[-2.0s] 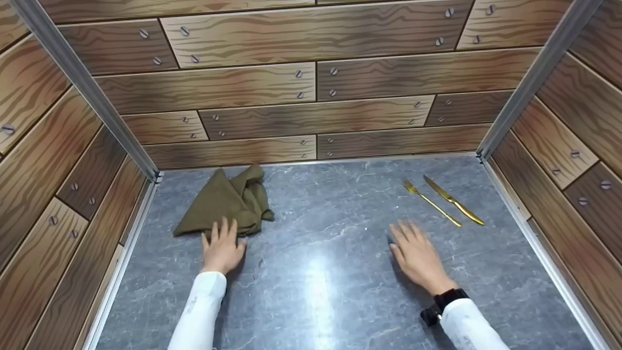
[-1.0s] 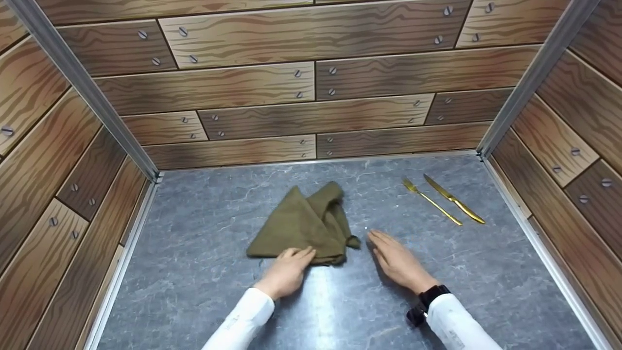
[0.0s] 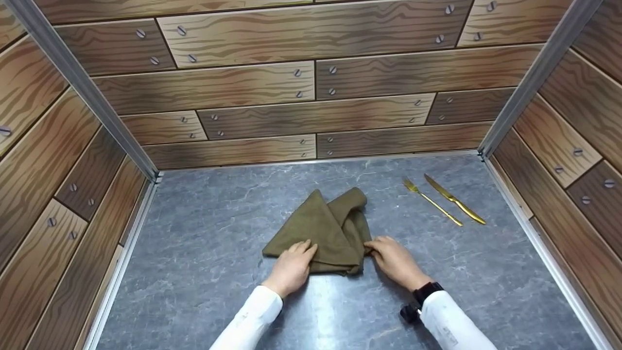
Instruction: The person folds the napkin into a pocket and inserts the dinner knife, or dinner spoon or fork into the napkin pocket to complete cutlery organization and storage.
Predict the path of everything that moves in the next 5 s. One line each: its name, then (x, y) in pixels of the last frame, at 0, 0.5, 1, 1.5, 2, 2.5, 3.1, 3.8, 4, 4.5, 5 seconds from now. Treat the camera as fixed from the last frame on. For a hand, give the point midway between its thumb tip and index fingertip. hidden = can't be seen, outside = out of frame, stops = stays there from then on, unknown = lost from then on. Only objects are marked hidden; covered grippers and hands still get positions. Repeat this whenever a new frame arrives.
olive green cloth napkin: (321, 234) (322, 234) (325, 233) (325, 231) (319, 219) (316, 220) (317, 224) (317, 227) (319, 231) (318, 237) (315, 238)
left hand: (321, 255) (311, 249) (298, 245) (290, 243) (271, 242) (270, 248) (281, 268) (302, 269) (309, 272) (297, 235) (287, 227)
right hand: (376, 251) (387, 245) (405, 236) (417, 228) (430, 228) (428, 223) (392, 238) (381, 226) (381, 221) (379, 217) (376, 215)

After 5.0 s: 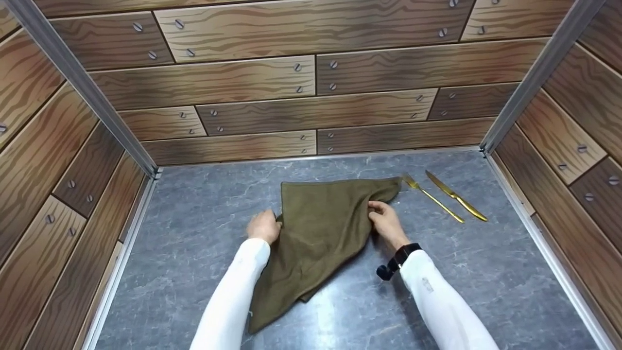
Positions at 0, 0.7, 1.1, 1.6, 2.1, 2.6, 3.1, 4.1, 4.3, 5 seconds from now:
left hand: (287, 224) (255, 215) (248, 221) (251, 217) (283, 246) (288, 248) (291, 249) stops
right hand: (377, 212) (387, 204) (394, 203) (394, 225) (387, 224) (395, 218) (415, 214) (397, 252) (403, 240) (411, 248)

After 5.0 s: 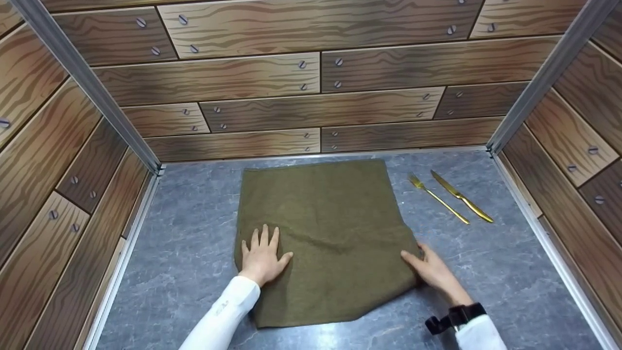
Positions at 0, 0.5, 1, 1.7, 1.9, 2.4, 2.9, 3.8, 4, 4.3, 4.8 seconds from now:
right hand: (415, 249) (420, 264) (416, 257) unknown

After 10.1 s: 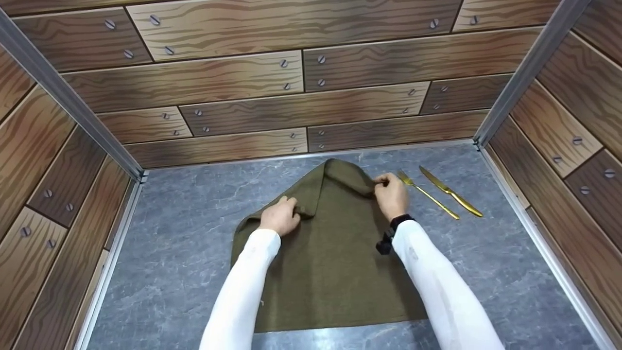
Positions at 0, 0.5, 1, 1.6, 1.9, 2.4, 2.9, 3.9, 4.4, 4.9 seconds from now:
olive green cloth napkin: (326, 244) (325, 245) (322, 239) (319, 240) (317, 233) (318, 233) (319, 245) (320, 255) (321, 256) (322, 233)
left hand: (306, 215) (289, 196) (260, 176) (245, 170) (239, 167) (239, 173) (238, 198) (240, 278) (248, 293) (251, 268)
right hand: (384, 186) (389, 176) (397, 168) (403, 162) (400, 158) (401, 160) (408, 184) (422, 268) (419, 281) (416, 257)

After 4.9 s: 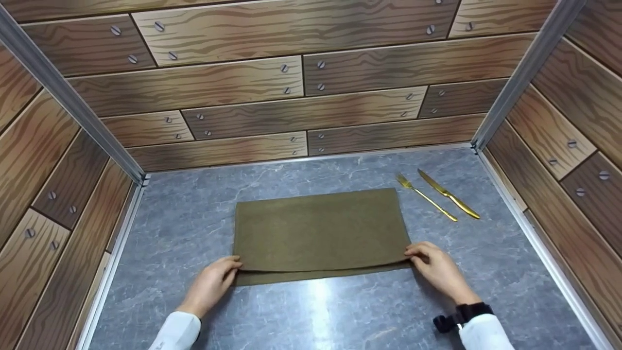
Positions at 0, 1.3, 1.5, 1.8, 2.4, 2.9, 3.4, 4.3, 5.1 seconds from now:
left hand: (251, 269) (253, 289) (252, 290) (252, 291) (253, 294) (254, 293) (282, 238) (323, 221) (322, 221)
right hand: (415, 258) (416, 273) (417, 271) (419, 268) (418, 272) (417, 270) (389, 227) (332, 219) (330, 219)

